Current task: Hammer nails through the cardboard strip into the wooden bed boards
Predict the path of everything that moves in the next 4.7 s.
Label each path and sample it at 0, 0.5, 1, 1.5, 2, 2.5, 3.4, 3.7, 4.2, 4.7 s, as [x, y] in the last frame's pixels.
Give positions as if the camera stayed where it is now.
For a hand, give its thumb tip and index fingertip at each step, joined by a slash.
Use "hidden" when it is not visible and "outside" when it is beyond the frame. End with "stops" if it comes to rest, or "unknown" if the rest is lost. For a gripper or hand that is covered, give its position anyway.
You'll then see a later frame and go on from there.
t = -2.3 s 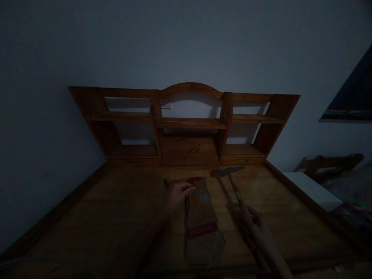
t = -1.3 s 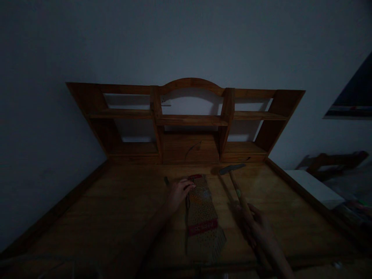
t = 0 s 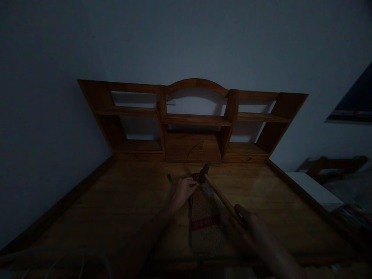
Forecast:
wooden-handled hammer: [221, 198] [222, 193] [219, 193] [215, 192] [235, 188] [245, 193] [243, 193] [240, 193] stops
left hand: [199, 184]/[200, 186] [199, 184]/[200, 186] [199, 184]/[200, 185] [199, 185]/[200, 186] [194, 179]/[200, 176] [192, 182]/[202, 179] [188, 175]/[191, 168] [166, 174]/[164, 179] [165, 181]/[165, 181] [175, 174]/[172, 178]
right hand: [230, 216]/[228, 215] [231, 211]/[229, 212] [229, 210]/[228, 211] [225, 209]/[226, 211] [240, 204]/[240, 203] [247, 203]/[243, 203] [245, 201]/[242, 205] [243, 203]/[240, 205] stops

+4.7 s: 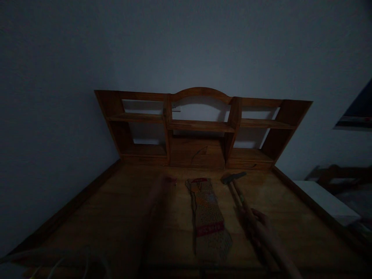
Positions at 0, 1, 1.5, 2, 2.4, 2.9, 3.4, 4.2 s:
wooden-handled hammer: [243, 199] [245, 201] [242, 203] [229, 205] [227, 205] [234, 203] [251, 206] [249, 207]
small metal nail: [174, 181] [201, 189] [202, 191] [202, 191] [201, 191] [202, 192] hidden hidden
left hand: [179, 179]/[176, 182] [201, 189]/[201, 189] [202, 190]/[203, 192] [203, 190]/[204, 192] [203, 191]/[205, 192] [202, 190]/[202, 191] [199, 191]/[206, 186] [199, 193]/[205, 184]
right hand: [246, 211]/[243, 214] [245, 211]/[243, 215] [246, 217]/[244, 217] [234, 226]/[234, 222] [235, 226]/[234, 226] [238, 221]/[239, 218] [252, 218]/[250, 223] [251, 219]/[249, 224]

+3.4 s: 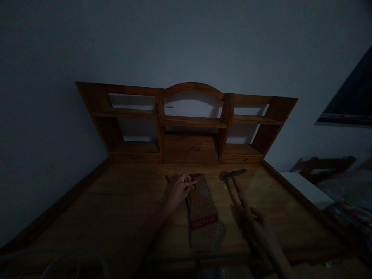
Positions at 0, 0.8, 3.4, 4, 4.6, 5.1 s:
small metal nail: hidden hidden [177, 177] [170, 175] [194, 183] [197, 185]

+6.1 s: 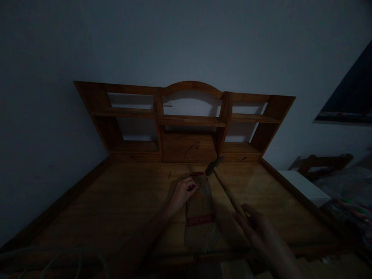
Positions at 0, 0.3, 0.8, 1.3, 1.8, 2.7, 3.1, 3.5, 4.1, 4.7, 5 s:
wooden-handled hammer: [230, 196] [220, 202] [219, 199] [218, 193] [221, 193] [218, 196] [217, 193] [222, 195] [234, 194] [241, 192] [240, 191]
small metal nail: [197, 186] [196, 187] [196, 186] [194, 184] [196, 183] [196, 185] [195, 183] [193, 179] hidden hidden hidden
left hand: [197, 187]/[198, 189] [196, 187]/[197, 189] [196, 187]/[197, 190] [194, 184]/[196, 186] [196, 184]/[198, 183] [196, 185]/[197, 185] [194, 183]/[196, 183] [191, 178]/[194, 178] [192, 189]/[204, 181] [191, 186]/[200, 173] [191, 185]/[199, 174]
right hand: [235, 214]/[234, 212] [228, 219]/[228, 222] [226, 216]/[225, 218] [224, 209]/[224, 211] [227, 209]/[227, 210] [224, 210]/[224, 215] [222, 206]/[223, 211] [227, 210]/[226, 211] [238, 208]/[237, 209] [242, 200]/[241, 207] [242, 201]/[239, 205]

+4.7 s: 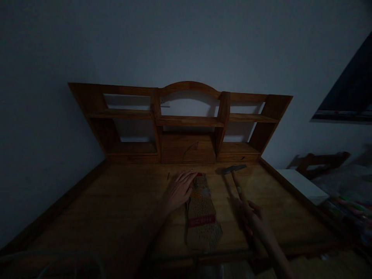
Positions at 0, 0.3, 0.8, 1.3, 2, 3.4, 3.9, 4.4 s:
left hand: [190, 188]/[199, 174] [190, 187]/[198, 175] [193, 177]/[198, 174] [196, 176]/[198, 175] [194, 177]/[197, 178] [192, 180]/[199, 177] unknown

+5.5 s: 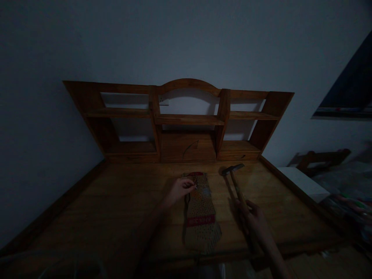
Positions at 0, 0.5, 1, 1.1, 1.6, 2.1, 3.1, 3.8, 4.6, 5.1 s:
wooden-handled hammer: [239, 192] [238, 192] [238, 192] [239, 195] [226, 203] [231, 205] [229, 210] [229, 207] [224, 206] [219, 210]
left hand: [196, 186]/[196, 187] [195, 187]/[196, 188] [196, 189]/[197, 191] [197, 189]/[196, 191] [197, 190]/[196, 193] [195, 187]/[196, 188] [196, 190]/[197, 191] [195, 191]/[197, 192] [196, 191]/[197, 194] [195, 192]/[193, 197]
right hand: [240, 201]/[237, 205] [239, 202]/[237, 205] [240, 203]/[237, 205] [241, 206]/[238, 207] [233, 230]/[234, 223] [237, 227]/[237, 226] [233, 227]/[232, 232] [233, 228]/[233, 230] [230, 231]/[230, 227] [230, 230]/[227, 229]

